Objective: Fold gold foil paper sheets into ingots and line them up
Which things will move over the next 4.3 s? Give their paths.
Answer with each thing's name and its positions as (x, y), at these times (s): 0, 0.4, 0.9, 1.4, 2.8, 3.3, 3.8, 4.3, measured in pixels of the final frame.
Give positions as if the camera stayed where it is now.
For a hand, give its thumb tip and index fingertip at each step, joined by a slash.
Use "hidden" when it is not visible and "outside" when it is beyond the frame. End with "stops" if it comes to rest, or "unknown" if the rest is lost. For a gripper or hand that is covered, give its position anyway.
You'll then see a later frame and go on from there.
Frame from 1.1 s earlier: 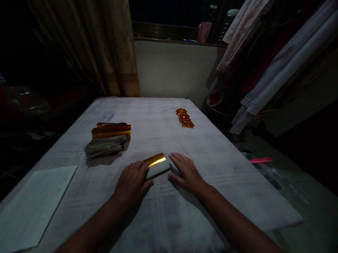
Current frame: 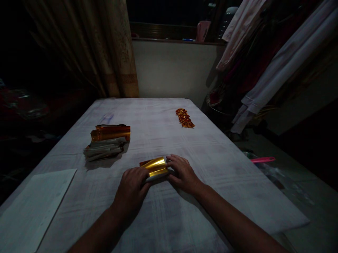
left hand: (147, 181)/(149, 180) (146, 174)/(147, 172) (146, 160)/(140, 144) (157, 181)/(159, 170) (155, 173)/(156, 171) (151, 169)/(153, 171) (157, 177)/(163, 170) (162, 183)/(165, 171)
right hand: (169, 176)/(164, 167) (169, 172)/(163, 169) (167, 158)/(164, 157) (169, 161)/(167, 152) (164, 177)/(164, 168) (168, 164)/(165, 165) stops

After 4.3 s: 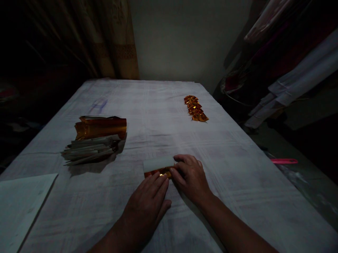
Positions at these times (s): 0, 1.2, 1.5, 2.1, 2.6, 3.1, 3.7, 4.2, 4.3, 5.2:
left hand: (165, 198)/(170, 181) (164, 197)/(169, 180) (163, 197)/(169, 180) (164, 197)/(169, 178) (164, 197)/(170, 177) (164, 196)/(169, 178) (164, 196)/(169, 177) (145, 200)/(151, 182) (145, 199)/(151, 182) (157, 187)/(161, 180)
right hand: (173, 168)/(172, 171) (173, 167)/(173, 171) (172, 167)/(173, 171) (172, 165)/(175, 170) (172, 165)/(175, 167) (172, 163)/(174, 161) (167, 192)/(164, 171) (165, 194)/(164, 170) (165, 195)/(164, 171) (166, 193)/(165, 168)

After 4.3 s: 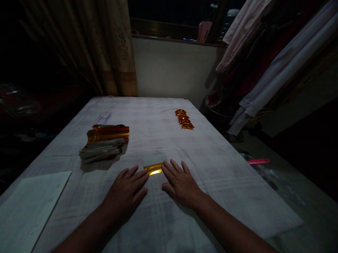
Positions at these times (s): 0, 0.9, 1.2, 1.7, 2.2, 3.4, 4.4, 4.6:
left hand: (145, 189)/(150, 176) (155, 178)/(158, 173) (156, 187)/(158, 170) (139, 182)/(142, 177) (153, 192)/(154, 173) (151, 184)/(156, 177) (151, 180)/(151, 179) (146, 180)/(150, 178)
right hand: (161, 185)/(160, 167) (162, 185)/(161, 165) (162, 185)/(161, 165) (163, 184)/(162, 165) (160, 185)/(159, 165) (165, 178)/(163, 161) (154, 178)/(154, 179) (157, 177)/(156, 179)

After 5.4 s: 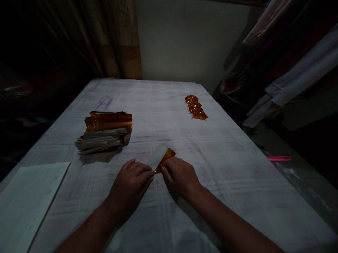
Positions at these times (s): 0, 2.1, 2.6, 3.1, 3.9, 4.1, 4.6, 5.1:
left hand: (151, 176)/(156, 175) (151, 178)/(158, 174) (152, 176)/(160, 172) (149, 174)/(156, 171) (149, 177)/(156, 168) (146, 179)/(153, 170) (155, 180)/(162, 171) (149, 177)/(150, 170)

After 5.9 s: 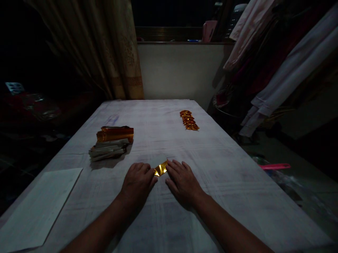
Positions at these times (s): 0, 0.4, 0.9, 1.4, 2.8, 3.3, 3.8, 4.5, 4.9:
gold foil paper sheet: (160, 168) (161, 170) (158, 171) (157, 174) (156, 171) stops
left hand: (154, 176)/(155, 174) (155, 175)/(155, 174) (149, 174)/(153, 175) (155, 189)/(156, 177) (157, 192)/(162, 179) (159, 191)/(162, 178) (160, 192)/(162, 178) (152, 190)/(160, 183) (153, 189)/(161, 182)
right hand: (168, 179)/(164, 167) (169, 185)/(162, 178) (163, 176)/(161, 175) (161, 182)/(161, 182) (164, 174)/(168, 178) (165, 173)/(168, 178) (165, 174)/(167, 176) (166, 174)/(166, 176) (163, 176)/(167, 176)

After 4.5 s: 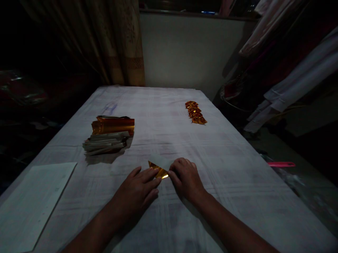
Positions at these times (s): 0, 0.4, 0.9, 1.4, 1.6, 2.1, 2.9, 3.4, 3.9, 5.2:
left hand: (155, 189)/(164, 181) (156, 188)/(165, 181) (157, 188)/(164, 181) (157, 190)/(164, 181) (158, 190)/(164, 183) (159, 191)/(167, 179) (151, 178)/(157, 174) (154, 172)/(157, 170) (155, 175)/(156, 176) (153, 180)/(160, 179)
right hand: (170, 171)/(171, 173) (167, 174)/(171, 174) (171, 175)/(165, 170) (172, 186)/(167, 169) (173, 185)/(168, 167) (172, 188)/(166, 171) (171, 184)/(170, 177) (167, 182)/(169, 177) (168, 178)/(168, 175) (166, 174)/(162, 163)

